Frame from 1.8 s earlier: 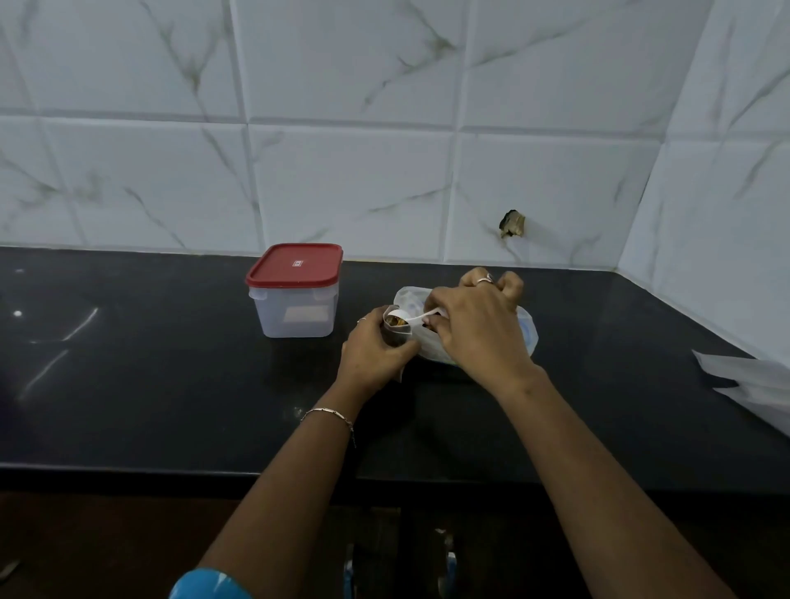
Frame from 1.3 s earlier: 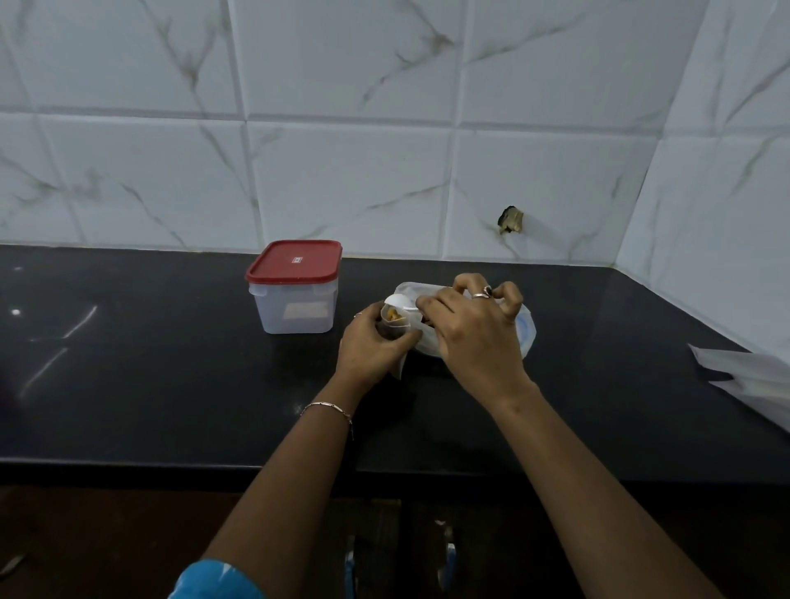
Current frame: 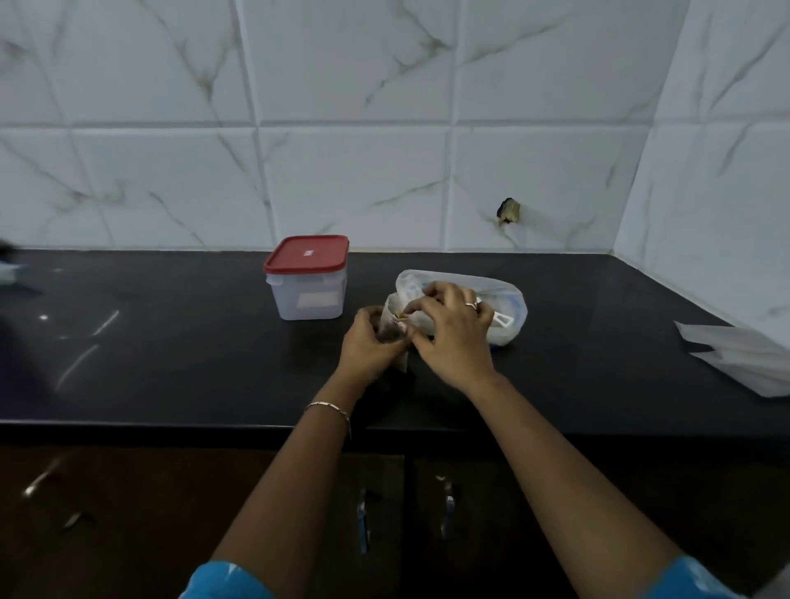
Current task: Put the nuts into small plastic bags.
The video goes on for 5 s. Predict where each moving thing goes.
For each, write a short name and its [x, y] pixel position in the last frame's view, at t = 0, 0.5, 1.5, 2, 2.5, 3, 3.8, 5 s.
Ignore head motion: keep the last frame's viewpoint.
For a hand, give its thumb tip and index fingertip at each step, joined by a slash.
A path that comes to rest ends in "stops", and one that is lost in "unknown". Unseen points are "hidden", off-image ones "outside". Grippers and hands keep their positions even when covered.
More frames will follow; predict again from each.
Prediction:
small clear zip bag: [395, 326] [415, 321] [418, 334] [414, 332] [415, 334] [417, 336] [422, 335] [310, 339]
left hand: [416, 337]/[388, 312] [415, 351]/[395, 318] [394, 314]/[396, 312] [392, 312]/[395, 311] [401, 316]/[400, 310] [407, 318]/[408, 316] [411, 322]/[406, 324] [283, 316]/[280, 326]
right hand: [407, 324]/[407, 310] [434, 290]/[428, 297] [441, 308]/[438, 297] [436, 307]/[436, 307] [437, 312]/[438, 316] [425, 315]/[424, 313] [428, 314]/[435, 316] [329, 311]/[327, 314]

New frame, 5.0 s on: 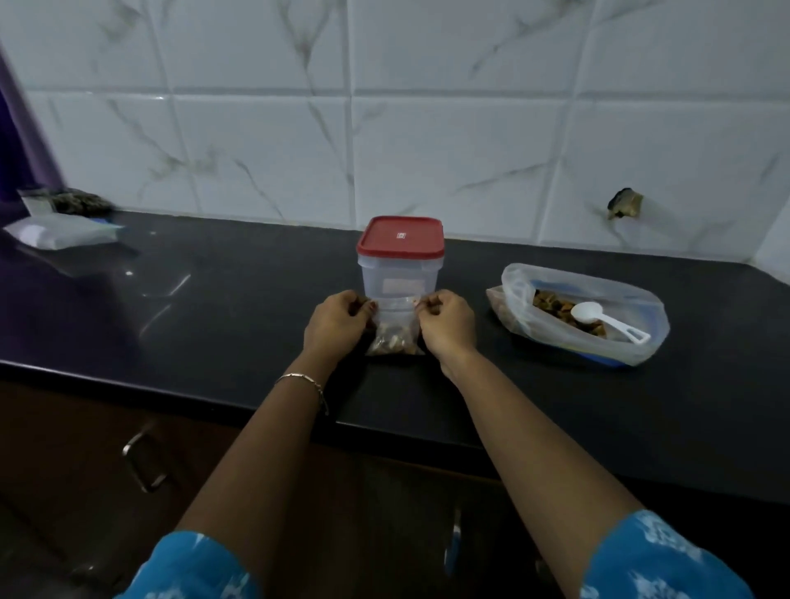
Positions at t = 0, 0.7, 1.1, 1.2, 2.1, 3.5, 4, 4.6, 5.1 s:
small clear zip bag: hidden hidden hidden hidden hidden [592, 341] [495, 331] [502, 342] [510, 342]
left hand: [371, 300]/[366, 311] [489, 294]/[472, 284] [729, 374]/[727, 366] [771, 387]/[764, 377] outside [591, 325]/[586, 343] [488, 331]/[483, 334] [495, 344]/[499, 345] [498, 349]/[498, 348]
right hand: [422, 300]/[419, 303] [571, 337]/[556, 324] outside outside outside [619, 327]/[619, 330] [499, 347]/[500, 346] [500, 343]/[503, 341] [502, 353]/[515, 348]

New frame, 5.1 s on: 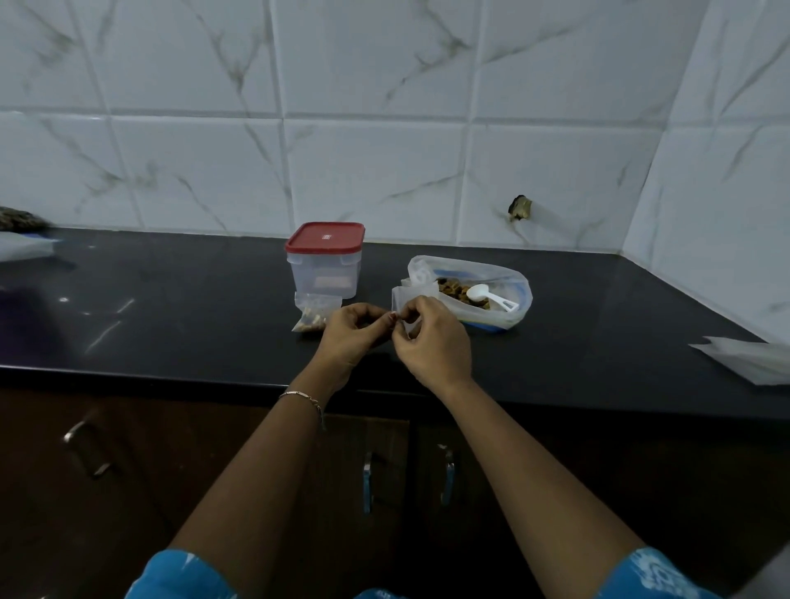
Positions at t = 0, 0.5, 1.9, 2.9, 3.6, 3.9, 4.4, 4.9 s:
small clear zip bag: [402, 312] [401, 309] [411, 298] [403, 322] [401, 289] [409, 290] [424, 294] [423, 298]
left hand: [393, 319]/[395, 319] [377, 310]/[376, 313] [408, 317]/[382, 289] [426, 335]/[398, 281] [424, 290]/[399, 276] [431, 291]/[411, 277] [437, 294]/[425, 277] [431, 294]/[424, 286]
right hand: [396, 321]/[406, 317] [410, 322]/[419, 322] [428, 304]/[411, 293] [418, 323]/[413, 304] [529, 309]/[516, 289] [507, 291]/[504, 303] [504, 280]/[499, 281] [500, 285]/[493, 296]

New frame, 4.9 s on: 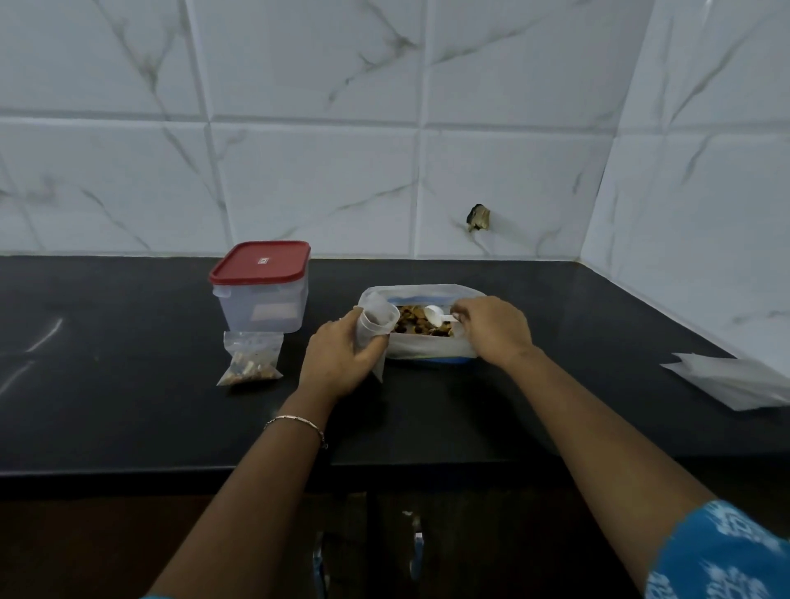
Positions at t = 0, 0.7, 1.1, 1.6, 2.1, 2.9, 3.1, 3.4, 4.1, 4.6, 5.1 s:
white plastic measuring spoon: [446, 317] [429, 331] [427, 337] [427, 334] [419, 323] [415, 317] [400, 325] [379, 322] [397, 296] [415, 302] [418, 307]
left hand: [385, 329]/[377, 318] [393, 334]/[388, 317] [399, 334]/[399, 317] [395, 330]/[396, 311] [393, 339]/[374, 325] [399, 341]/[368, 326] [398, 341]/[367, 325] [393, 335]/[353, 315] [385, 335]/[355, 320] [380, 338]/[366, 325] [380, 336]/[364, 320]
right hand: [464, 311]/[456, 322] [445, 327]/[436, 335] [445, 339]/[438, 341] [438, 334]/[436, 339] [441, 329]/[432, 339] [436, 318]/[425, 330] [423, 322]/[413, 336] [391, 294]/[385, 300] [425, 288]/[411, 286] [437, 308]/[427, 307] [438, 299]/[428, 298]

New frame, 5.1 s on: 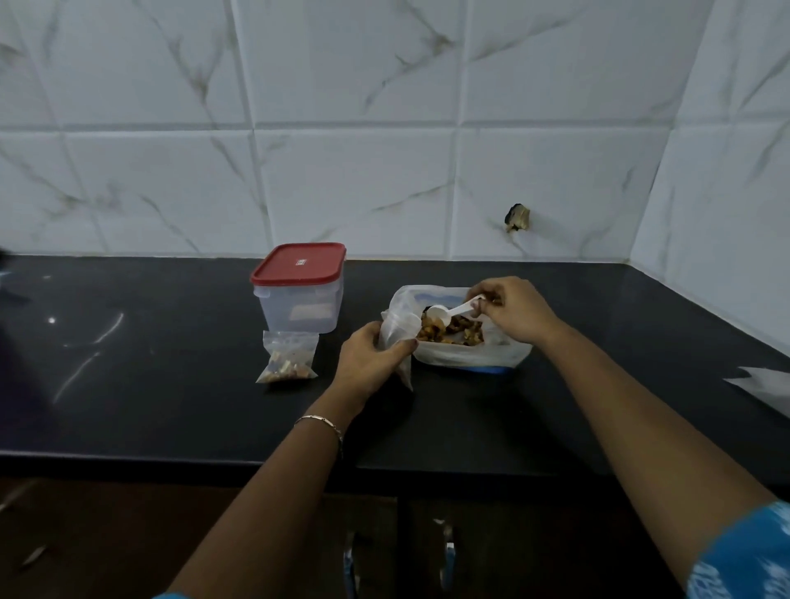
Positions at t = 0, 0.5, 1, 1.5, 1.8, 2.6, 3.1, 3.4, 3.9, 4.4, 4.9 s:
white plastic measuring spoon: [453, 311] [446, 319] [448, 336] [448, 327] [457, 316] [422, 325] [411, 307] [421, 304] [503, 341] [519, 362] [519, 362]
small clear zip bag: [400, 338] [402, 341] [406, 342] [405, 339] [403, 340] [402, 342] [400, 337] [401, 338] [399, 340] [389, 351] [394, 361]
left hand: [413, 340]/[397, 323] [415, 342]/[401, 326] [422, 345]/[402, 325] [422, 343]/[406, 320] [427, 348]/[403, 323] [425, 343]/[402, 324] [425, 335]/[402, 325] [427, 339]/[400, 323] [423, 336]/[404, 323] [415, 360]/[398, 333] [408, 379]/[389, 344]
right hand: [474, 303]/[462, 301] [466, 317]/[448, 316] [472, 334]/[462, 336] [466, 329]/[459, 332] [482, 322]/[473, 325] [442, 310]/[429, 317] [448, 303]/[429, 295] [458, 300]/[440, 295] [546, 344]/[541, 340] [430, 345]/[438, 337] [423, 339]/[420, 335]

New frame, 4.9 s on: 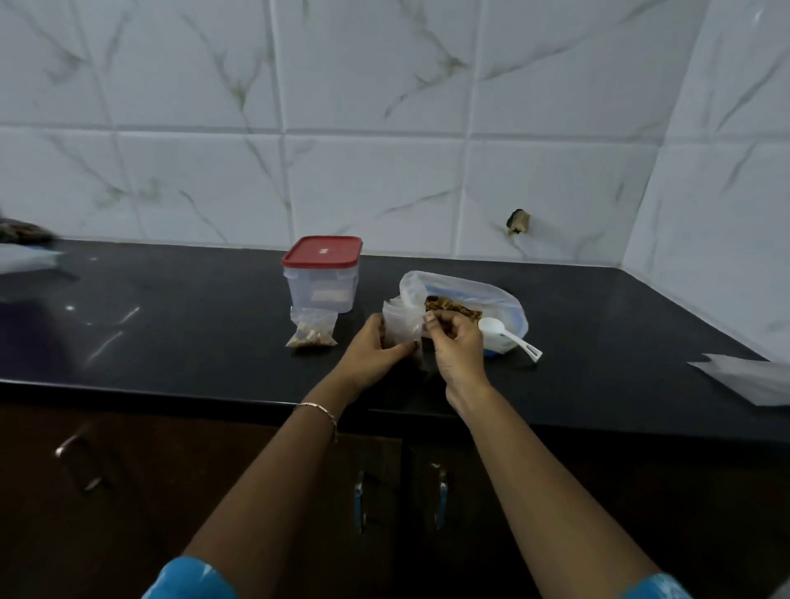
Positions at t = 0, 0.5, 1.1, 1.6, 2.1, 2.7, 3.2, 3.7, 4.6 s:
small clear zip bag: [404, 331] [409, 335] [411, 336] [420, 337] [417, 336] [414, 339] [413, 341] [417, 338] [411, 341]
left hand: [414, 345]/[400, 318] [423, 344]/[412, 326] [410, 329]/[404, 321] [393, 317]/[394, 319] [391, 314]/[393, 317] [402, 323]/[403, 319] [405, 325]/[404, 323] [399, 318]/[398, 317] [404, 324]/[406, 320]
right hand: [428, 313]/[426, 310] [430, 308]/[424, 305] [432, 309]/[431, 309] [436, 310]/[440, 308] [428, 309]/[430, 309] [415, 319]/[414, 320] [411, 319]/[410, 320] [432, 309]/[431, 312] [418, 319]/[415, 317]

